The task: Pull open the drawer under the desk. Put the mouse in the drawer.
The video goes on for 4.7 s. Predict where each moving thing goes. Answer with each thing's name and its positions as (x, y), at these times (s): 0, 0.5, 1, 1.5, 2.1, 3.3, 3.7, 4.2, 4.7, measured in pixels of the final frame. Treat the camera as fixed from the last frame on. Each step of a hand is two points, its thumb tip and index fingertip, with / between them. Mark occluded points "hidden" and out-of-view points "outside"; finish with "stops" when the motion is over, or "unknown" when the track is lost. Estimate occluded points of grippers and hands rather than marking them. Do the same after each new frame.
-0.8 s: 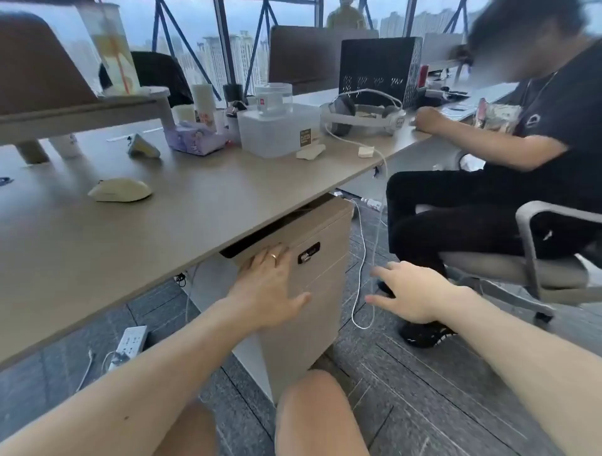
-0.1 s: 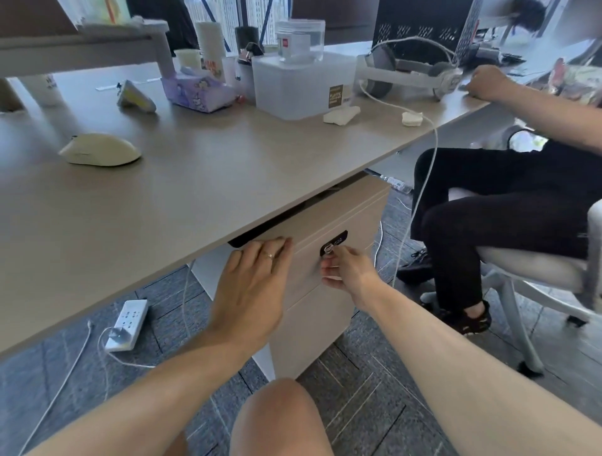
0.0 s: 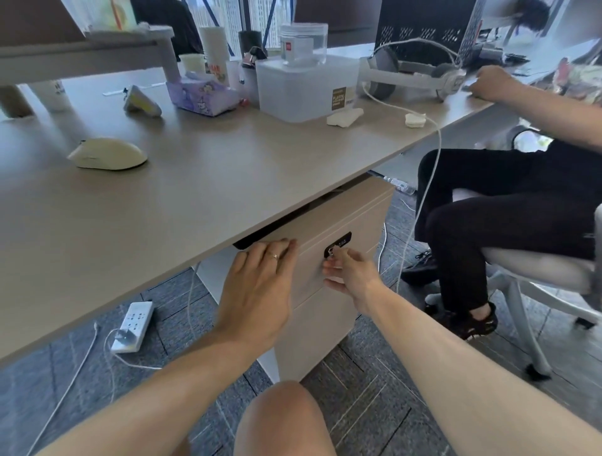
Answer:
light wood drawer with black lock: (336, 249) (356, 269) (387, 303) (383, 304) stops
cream wireless mouse: (108, 154) (108, 154) (108, 154) (108, 154) (108, 154) (209, 155) (413, 191) (432, 235) (368, 264)
left hand: (274, 283)/(290, 245) (302, 267)/(295, 243) (339, 317)/(296, 240) (334, 247)/(312, 199) (31, 222)/(26, 200) (81, 245)/(92, 202) (325, 281)/(325, 230) (353, 301)/(312, 225) (347, 310)/(307, 234)
right hand: (334, 250)/(331, 259) (380, 287)/(373, 293) (463, 346)/(447, 348) (506, 302)/(498, 305) (105, 192)/(118, 164) (220, 180)/(193, 139) (409, 220)/(394, 167) (425, 252)/(426, 204) (367, 276)/(364, 243)

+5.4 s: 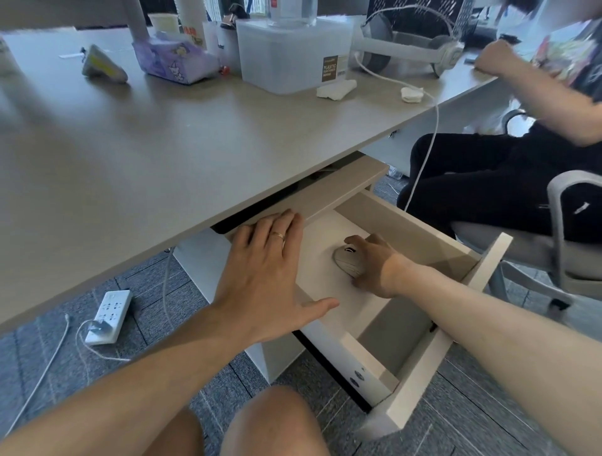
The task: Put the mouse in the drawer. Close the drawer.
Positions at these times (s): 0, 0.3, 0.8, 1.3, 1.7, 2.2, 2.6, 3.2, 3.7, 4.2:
light wood drawer with black lock: (388, 301) (388, 301) (388, 301) (379, 296) (373, 289) (345, 257) (336, 244) (327, 236) stops
left hand: (339, 296)/(294, 215) (340, 296)/(294, 215) (340, 298)/(297, 216) (344, 312)/(301, 209) (357, 307)/(299, 213) (341, 290)/(302, 213) (288, 263)/(297, 216) (268, 262)/(296, 217) (272, 257)/(296, 221) (320, 287)/(289, 210)
right hand: (355, 279)/(348, 238) (364, 278)/(347, 241) (352, 275)/(347, 230) (441, 286)/(495, 259) (442, 267)/(459, 253) (375, 229)/(394, 220) (351, 220)/(362, 213) (333, 227)/(338, 206) (331, 227)/(336, 207) (349, 281)/(356, 227)

